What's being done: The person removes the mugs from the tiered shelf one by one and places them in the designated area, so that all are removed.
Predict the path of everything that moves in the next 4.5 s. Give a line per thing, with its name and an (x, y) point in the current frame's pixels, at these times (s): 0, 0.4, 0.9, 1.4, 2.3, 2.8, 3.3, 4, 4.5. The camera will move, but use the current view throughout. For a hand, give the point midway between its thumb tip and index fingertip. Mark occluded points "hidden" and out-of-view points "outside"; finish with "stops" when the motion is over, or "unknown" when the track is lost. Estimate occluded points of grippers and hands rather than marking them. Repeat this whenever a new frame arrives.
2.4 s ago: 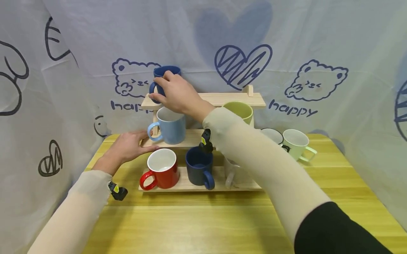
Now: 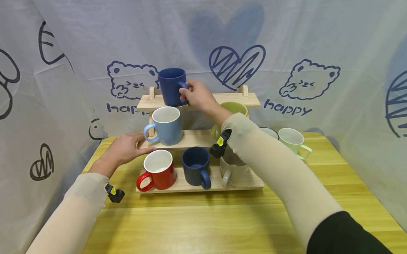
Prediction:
dark blue mug: (173, 87) (177, 87) (181, 87) (192, 79) (229, 73) (255, 76) (278, 83) (303, 97) (318, 111)
right hand: (181, 92) (187, 89) (191, 87) (204, 81) (242, 75) (266, 80) (289, 86) (313, 101) (328, 115)

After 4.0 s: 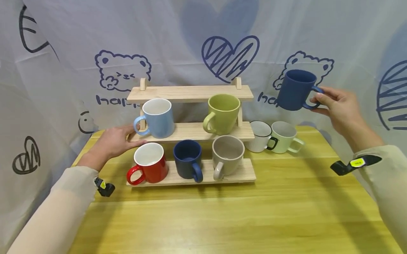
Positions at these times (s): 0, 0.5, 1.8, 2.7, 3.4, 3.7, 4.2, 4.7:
dark blue mug: (296, 90) (312, 105) (311, 132) (306, 139) stops
right hand: (306, 94) (320, 108) (317, 134) (311, 142) (309, 139) (310, 135) (297, 135) (286, 133)

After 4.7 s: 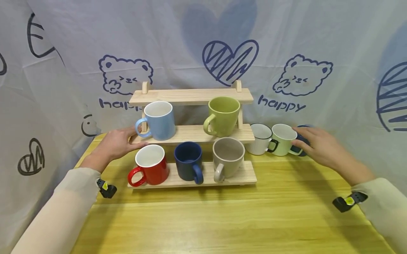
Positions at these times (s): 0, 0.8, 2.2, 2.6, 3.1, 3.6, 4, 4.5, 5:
olive green mug: (224, 116) (224, 116) (224, 116) (224, 114) (226, 115) (228, 115) (230, 116) stops
right hand: (286, 135) (263, 131) (206, 131) (203, 128) (210, 129) (219, 125) (229, 127) (242, 123) (243, 122)

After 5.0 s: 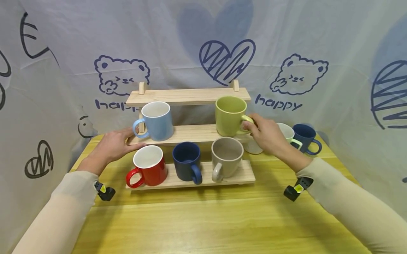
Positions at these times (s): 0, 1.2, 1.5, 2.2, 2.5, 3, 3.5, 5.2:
olive green mug: (230, 116) (246, 108) (260, 105) (293, 102) (307, 104) (325, 107) (334, 115) (329, 134)
right hand: (241, 121) (260, 110) (273, 107) (305, 105) (319, 107) (334, 112) (342, 119) (335, 137)

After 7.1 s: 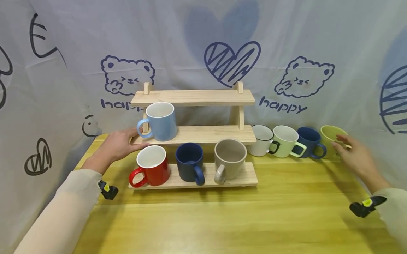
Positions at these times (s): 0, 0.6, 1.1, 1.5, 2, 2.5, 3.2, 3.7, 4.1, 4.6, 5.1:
right hand: (327, 138) (301, 135) (274, 135) (260, 134) (238, 133) (212, 137) (178, 137) (157, 136) (145, 134) (138, 131) (139, 131)

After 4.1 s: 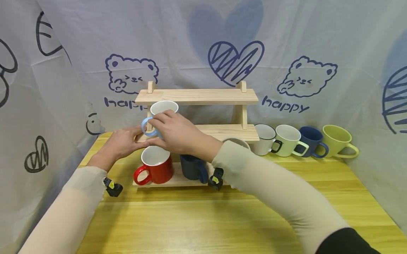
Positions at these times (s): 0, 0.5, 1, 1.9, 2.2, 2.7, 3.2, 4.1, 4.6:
light blue mug: (165, 119) (164, 118) (165, 117) (166, 117) (169, 118) (173, 118) (176, 118) (180, 119) (181, 118)
right hand: (150, 132) (143, 130) (144, 130) (144, 131) (150, 131) (158, 132) (166, 133) (181, 126) (187, 127)

